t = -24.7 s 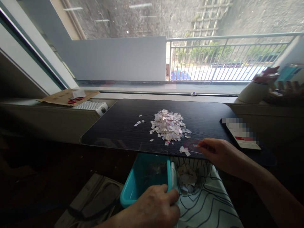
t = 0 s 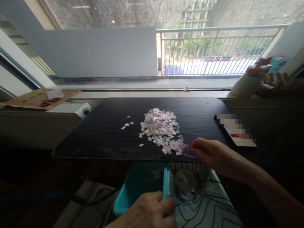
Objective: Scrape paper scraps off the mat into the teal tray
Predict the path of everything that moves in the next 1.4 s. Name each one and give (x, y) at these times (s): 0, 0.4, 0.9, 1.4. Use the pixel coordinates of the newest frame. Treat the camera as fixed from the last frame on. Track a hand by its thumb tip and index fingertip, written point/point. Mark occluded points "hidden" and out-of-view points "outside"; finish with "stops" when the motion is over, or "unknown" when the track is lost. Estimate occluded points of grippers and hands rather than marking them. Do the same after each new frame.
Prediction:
translucent pink scraper: (190, 149) (189, 148) (195, 144) (196, 150)
right hand: (195, 149)/(196, 154) (195, 148)/(196, 153) (202, 144)/(201, 148) (202, 150)/(200, 153)

